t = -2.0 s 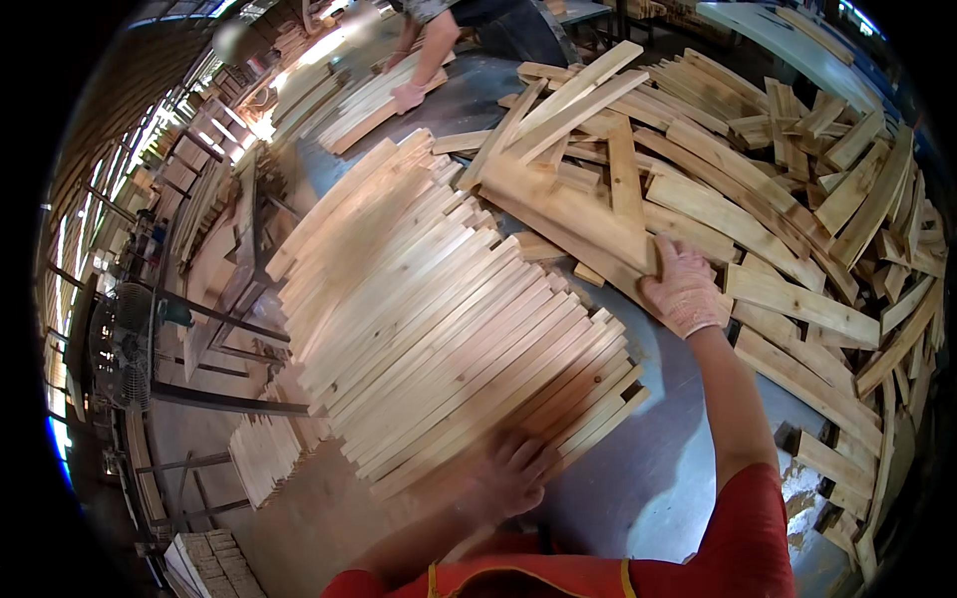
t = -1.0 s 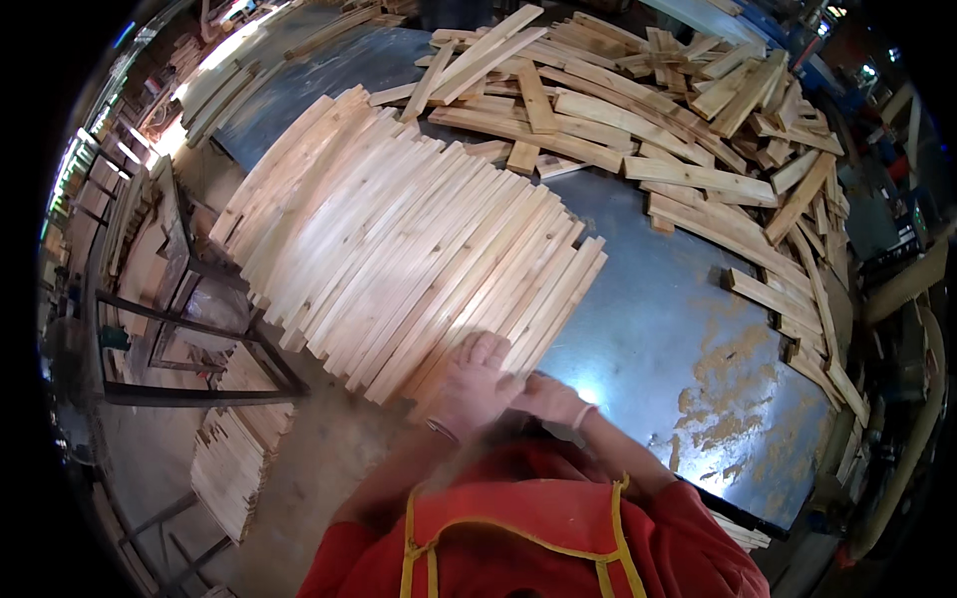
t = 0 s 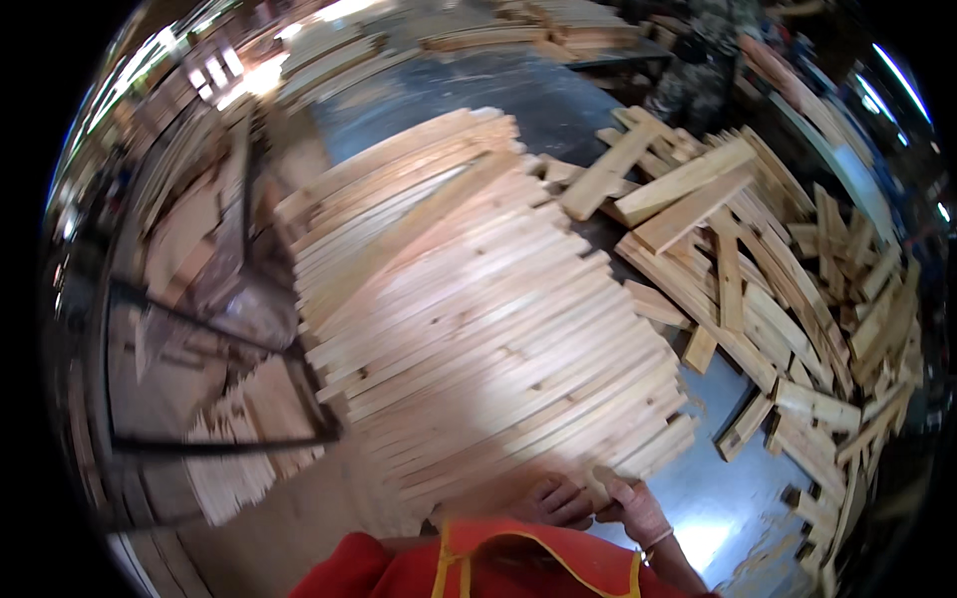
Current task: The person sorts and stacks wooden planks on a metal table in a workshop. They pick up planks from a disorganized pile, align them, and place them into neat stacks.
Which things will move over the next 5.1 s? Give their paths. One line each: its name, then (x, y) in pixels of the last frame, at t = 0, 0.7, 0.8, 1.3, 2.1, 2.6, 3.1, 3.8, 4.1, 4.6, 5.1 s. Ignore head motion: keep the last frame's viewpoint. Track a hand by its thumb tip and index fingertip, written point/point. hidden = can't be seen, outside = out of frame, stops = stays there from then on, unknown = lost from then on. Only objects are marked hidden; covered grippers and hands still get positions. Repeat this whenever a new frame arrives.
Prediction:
pair of wooden planks: (636, 460) (472, 216) (470, 212) (475, 202) (475, 202) hidden hidden hidden hidden hidden hidden
long pale plank: (411, 236) (411, 236) (411, 236) (411, 236) (411, 236) (411, 236) (577, 113) (536, 269) (485, 268) hidden hidden
tan wooden plank: (695, 209) (695, 209) (695, 209) (704, 203) (666, 201) (666, 201) (666, 201) (666, 201) (666, 201) (669, 180) (682, 239)
yellowish wooden plank: (685, 179) (685, 179) (685, 179) (685, 179) (662, 205) (667, 137) (669, 177) (547, 263) (497, 263) hidden hidden
tan wooden plank: hidden (608, 207) (608, 207) (608, 207) (608, 207) (608, 207) (608, 207) (608, 207) (608, 207) (626, 212) (614, 194)
left hand: (567, 535)/(586, 517) (418, 283)/(427, 242) (416, 274)/(425, 236) (414, 274)/(420, 241) (440, 269)/(458, 235) (477, 204)/(491, 171) (520, 117)/(532, 99) (468, 333)/(494, 296) (420, 333)/(433, 293) (552, 210)/(577, 172) (521, 174)/(557, 148)
right hand: (609, 481)/(595, 477) (449, 219)/(461, 235) (449, 209)/(468, 225) (664, 249)/(706, 238) (605, 225)/(625, 240) (690, 233)/(701, 195) (710, 249)/(722, 220) (451, 346)/(487, 320) (456, 289)/(483, 297) (649, 222)/(680, 214) (673, 332)/(702, 321)

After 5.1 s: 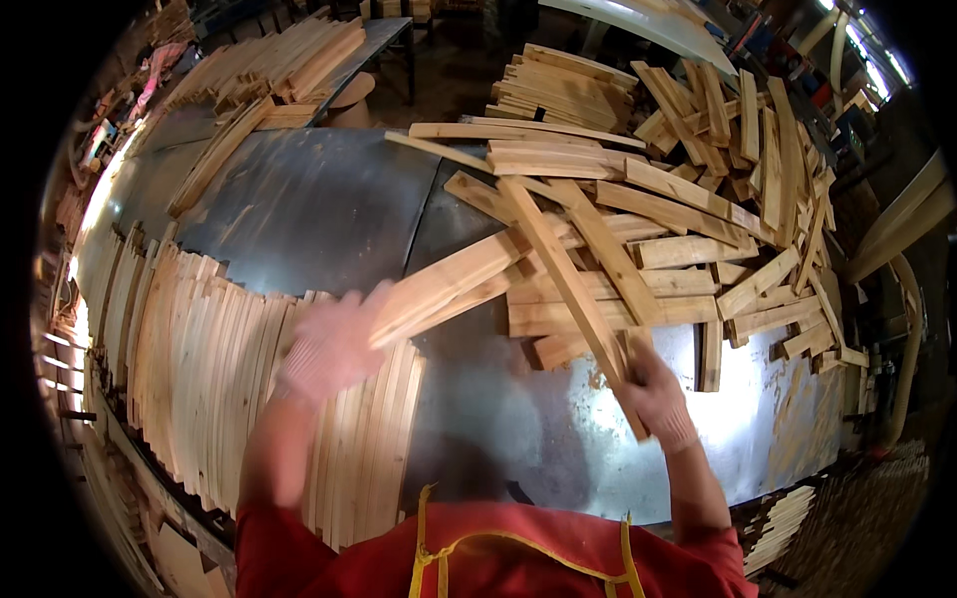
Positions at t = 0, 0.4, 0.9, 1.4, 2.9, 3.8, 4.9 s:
tan wooden plank: (573, 299) (546, 436) (452, 415) hidden hidden hidden hidden
pale wooden plank: (449, 280) (456, 417) (426, 403) hidden hidden hidden hidden
tan wooden plank: (471, 296) (469, 416) (434, 404) hidden hidden hidden hidden
wide pale plank: (556, 160) (556, 160) (556, 160) (553, 163) (448, 439) hidden hidden
golden wooden plank: (606, 251) (606, 251) (606, 251) (594, 238) (471, 438) hidden hidden
wooden plank: (610, 314) (610, 314) (610, 314) (610, 314) (610, 314) (603, 432) (480, 466)
tan wooden plank: hidden hidden hidden hidden (613, 279) (633, 371) (496, 462)
left hand: (372, 356)/(377, 288) (459, 522)/(444, 486) (462, 469)/(439, 429) (529, 178)/(519, 127) (453, 532)/(429, 516) (531, 408)/(543, 382) (502, 537)/(468, 513)
right hand: (617, 387)/(631, 341) (521, 510)/(522, 465) (470, 489)/(445, 464) (597, 281)/(622, 237) (470, 538)/(469, 523) (671, 448)/(683, 404) (502, 501)/(480, 469)

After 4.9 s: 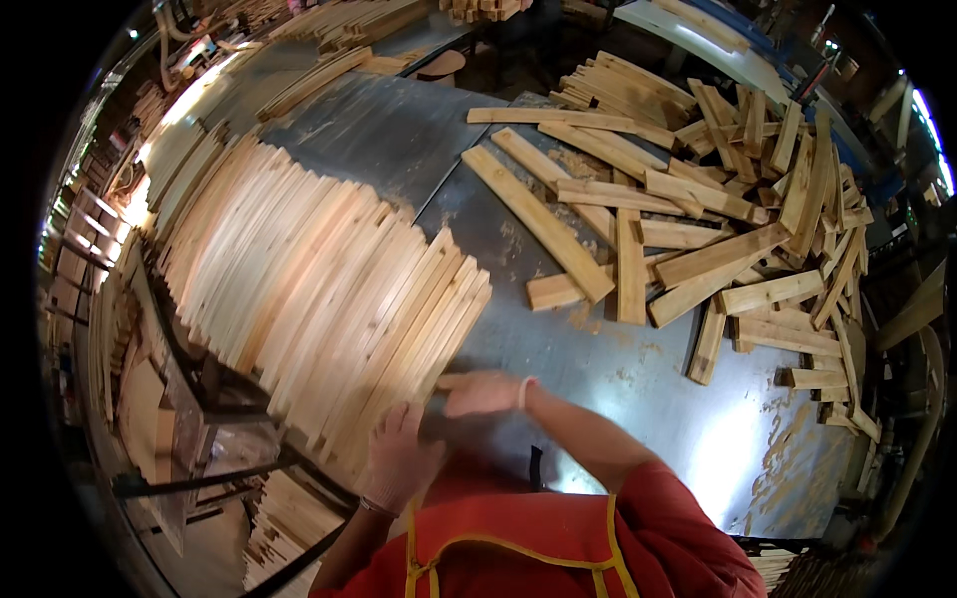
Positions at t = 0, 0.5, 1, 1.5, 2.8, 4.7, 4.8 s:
long pale plank: (561, 117) (561, 117) (570, 119) (526, 137) hidden hidden hidden
pinkish wooden plank: (550, 176) (550, 176) (550, 176) (550, 176) (580, 221) hidden hidden
wooden plank: (630, 254) (631, 257) (635, 267) (692, 353) hidden hidden hidden
wooden plank: (621, 196) (621, 196) (617, 229) (707, 260) hidden hidden hidden
left hand: (437, 446)/(414, 404) (469, 186)/(470, 153) (507, 130)/(504, 113) (433, 201)/(438, 188) (437, 424)/(425, 376) (487, 242)/(478, 225) (491, 239)/(477, 214)
right hand: (451, 407)/(445, 376) (626, 250)/(650, 227) (624, 281)/(649, 255) (713, 325)/(734, 318) (589, 289)/(603, 259) (588, 264)/(618, 219) (593, 260)/(622, 216)

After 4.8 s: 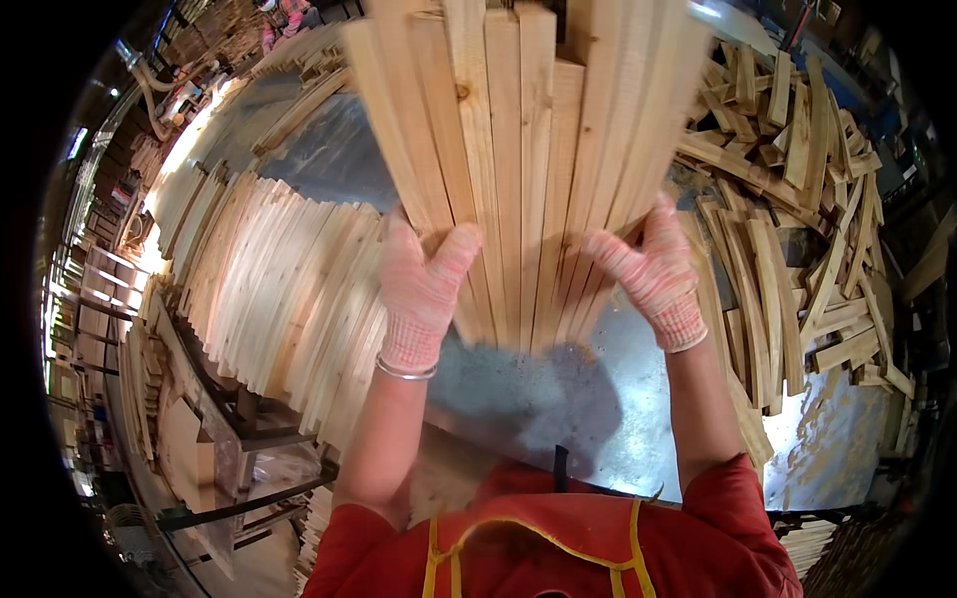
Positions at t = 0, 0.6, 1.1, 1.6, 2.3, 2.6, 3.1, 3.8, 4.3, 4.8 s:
bundle of wooden planks: (520, 172) (521, 348) (473, 325) (365, 337) stops
golden wooden plank: (626, 186) (626, 186) (626, 186) (626, 186) (626, 186) (626, 186) (626, 186) (626, 186) (626, 186) (525, 214)
tan wooden plank: hidden (684, 346) (684, 346) (684, 346) (684, 346) (717, 374) (633, 370) (588, 357) (420, 372) (396, 356)
tan wooden plank: hidden hidden hidden hidden (708, 330) (708, 330) (726, 380) (621, 418) (450, 382) (394, 361)
left hand: (472, 246)/(458, 222) (457, 368)/(454, 351) (429, 305)/(411, 279) (291, 332)/(291, 322) (274, 327)/(272, 319) (310, 334)/(294, 304) (591, 452)/(579, 393) (590, 438)/(572, 385) (445, 420)/(441, 391) (404, 405)/(388, 375)
right hand: (580, 251)/(608, 200) (579, 378)/(590, 356) (490, 338)/(494, 338) (376, 299)/(383, 307) (438, 298)/(459, 269) (675, 353)/(704, 335) (675, 419)/(705, 375) (633, 444)/(653, 417) (481, 370)/(485, 368) (506, 276)/(526, 234)

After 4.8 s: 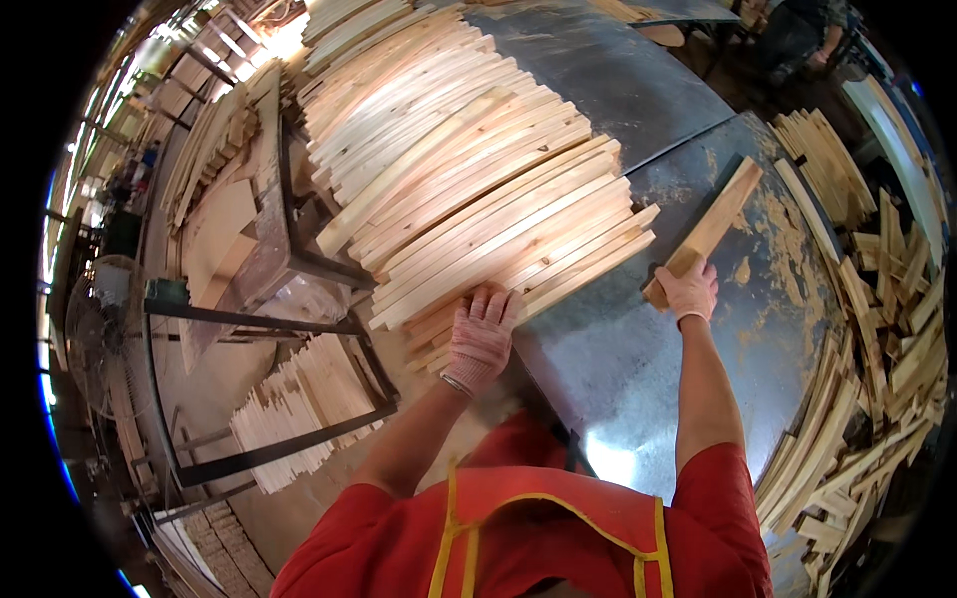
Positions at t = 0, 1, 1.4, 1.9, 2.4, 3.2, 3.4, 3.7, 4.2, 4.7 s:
bundle of wooden planks: (501, 232) (501, 232) (484, 232) (519, 240) (571, 277) stops
golden wooden plank: (706, 232) (579, 307) (590, 290) (590, 290) hidden hidden hidden hidden hidden hidden
small bunch of planks: (814, 445) (814, 445) (814, 445) (814, 445) (813, 455) (770, 433) (737, 421) (701, 421) (702, 394) (598, 302)
wooden plank: hidden hidden hidden hidden hidden (811, 458) (811, 458) (811, 458) (811, 458) (802, 427)
left hand: (508, 329)/(514, 292) (396, 283)/(395, 293) (379, 250)/(393, 236) (339, 206)/(339, 201) (538, 310)/(541, 263) (712, 438)/(700, 421) (687, 431)/(678, 429) (642, 428)/(650, 423) (630, 441)/(650, 379) (543, 335)/(557, 290)
right hand: (668, 276)/(705, 254) (572, 324)/(598, 296) (505, 246)/(527, 257) (491, 255)/(502, 254) (784, 461)/(801, 471) (716, 475)/(735, 472) (669, 467)/(695, 444) (661, 471)/(664, 439) (593, 473)/(599, 453) (751, 468)/(771, 458)

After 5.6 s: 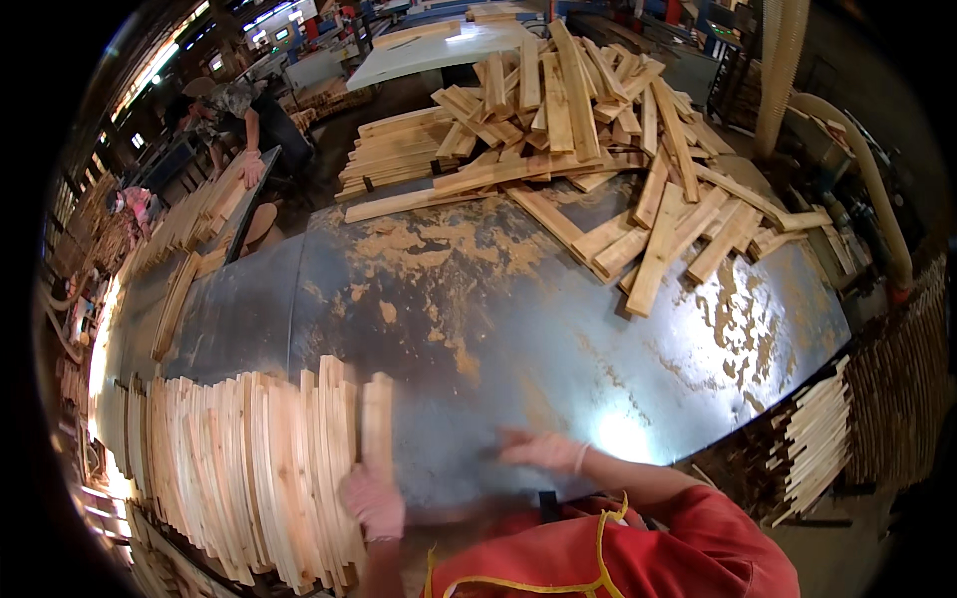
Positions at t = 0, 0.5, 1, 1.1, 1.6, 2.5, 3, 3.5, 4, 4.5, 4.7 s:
long brown plank: (516, 170) (502, 166) (524, 313) (528, 388) stops
wooden plank: hidden hidden hidden (564, 170) (588, 255) (530, 365) stops
wooden plank: hidden hidden hidden hidden hidden hidden hidden (563, 252) (525, 319) stops
pale pinkish plank: (411, 202) (411, 202) (411, 202) (411, 202) (411, 202) (411, 202) (411, 202) (411, 202) (411, 202) (366, 240) (425, 275)
left hand: (388, 482)/(363, 454) (458, 422)/(437, 402) (454, 433)/(431, 415) (453, 435)/(430, 420) (433, 441)/(410, 430) (412, 442)/(388, 432) (406, 453)/(378, 445) (408, 445)/(383, 437) (420, 441)/(396, 422) (416, 432)/(395, 419) (410, 429)/(395, 410)
right hand: (503, 461)/(496, 428) (524, 201)/(517, 172) (556, 207)/(552, 196) (576, 189)/(572, 172) (597, 249)/(581, 232) (559, 193)/(556, 186) (561, 142)/(561, 145) (581, 209)/(577, 211) (459, 232)/(469, 233) (386, 281)/(385, 262) (462, 348)/(455, 313)

